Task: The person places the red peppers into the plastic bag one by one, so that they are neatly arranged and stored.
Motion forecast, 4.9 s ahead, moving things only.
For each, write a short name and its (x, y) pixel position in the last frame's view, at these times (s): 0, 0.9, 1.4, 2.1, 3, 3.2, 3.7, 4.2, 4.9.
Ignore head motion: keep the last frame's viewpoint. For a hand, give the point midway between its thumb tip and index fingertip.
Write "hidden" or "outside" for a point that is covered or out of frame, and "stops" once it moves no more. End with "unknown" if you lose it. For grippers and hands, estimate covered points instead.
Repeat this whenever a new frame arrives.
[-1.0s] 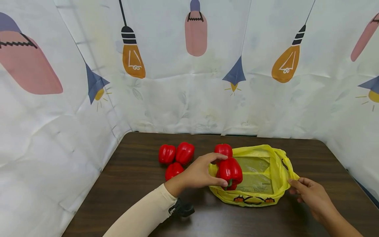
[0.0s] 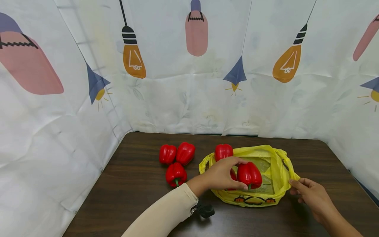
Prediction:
left hand: (243, 177) (246, 184) (238, 180) (214, 176) (178, 161) (171, 157) (160, 155) stops

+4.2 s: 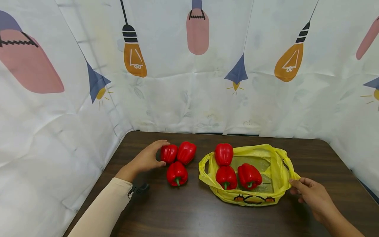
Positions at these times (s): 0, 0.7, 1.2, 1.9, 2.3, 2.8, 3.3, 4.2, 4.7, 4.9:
red bell pepper: (169, 153) (168, 153) (166, 145) (184, 143) (199, 144) (214, 146) (225, 148) (240, 148) (243, 151) (243, 152)
left hand: (161, 155) (160, 154) (158, 147) (176, 146) (191, 147) (207, 149) (219, 150) (235, 150) (239, 152) (240, 152)

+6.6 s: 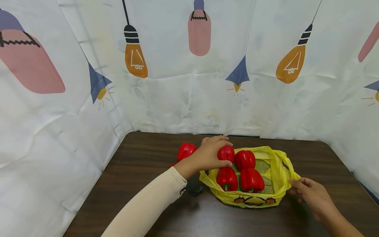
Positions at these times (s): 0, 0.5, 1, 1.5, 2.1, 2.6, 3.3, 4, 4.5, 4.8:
red bell pepper: (180, 173) (180, 173) (180, 173) (180, 173) (180, 173) (181, 176) (184, 175) (205, 170) (214, 166) (220, 166)
left hand: (227, 156) (212, 160) (195, 167) (179, 170) (169, 174) (168, 176) (169, 176) (185, 170) (197, 169) (204, 168)

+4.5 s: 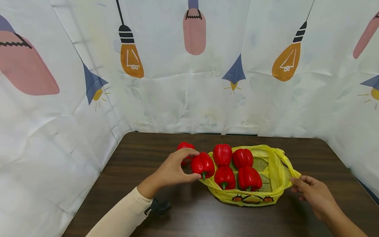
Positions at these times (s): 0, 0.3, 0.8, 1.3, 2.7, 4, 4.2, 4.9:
red bell pepper: (203, 165) (209, 164) (223, 167) (233, 166) (257, 167) (270, 173) (270, 173) (268, 179)
left hand: (194, 168) (202, 167) (215, 168) (226, 168) (251, 168) (267, 175) (266, 175) (265, 182)

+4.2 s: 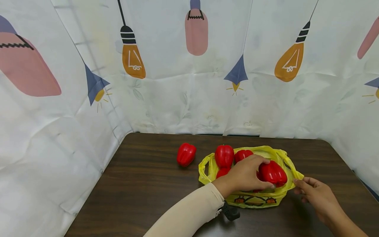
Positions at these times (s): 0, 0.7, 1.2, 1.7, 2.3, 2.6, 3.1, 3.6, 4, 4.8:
left hand: (269, 177) (268, 184) (247, 172) (226, 163) (203, 158) (193, 158) (181, 156) stops

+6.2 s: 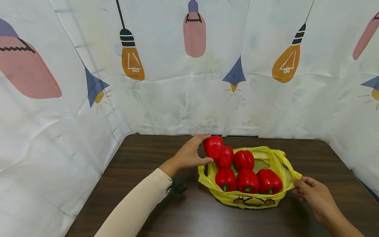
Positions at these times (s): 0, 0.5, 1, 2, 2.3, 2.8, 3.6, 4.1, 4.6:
red bell pepper: (214, 147) (223, 146) (235, 148) (254, 153) (259, 154) (262, 157) (264, 158) stops
left hand: (206, 149) (216, 148) (228, 150) (248, 154) (253, 156) (257, 157) (260, 158) (260, 159) (256, 157)

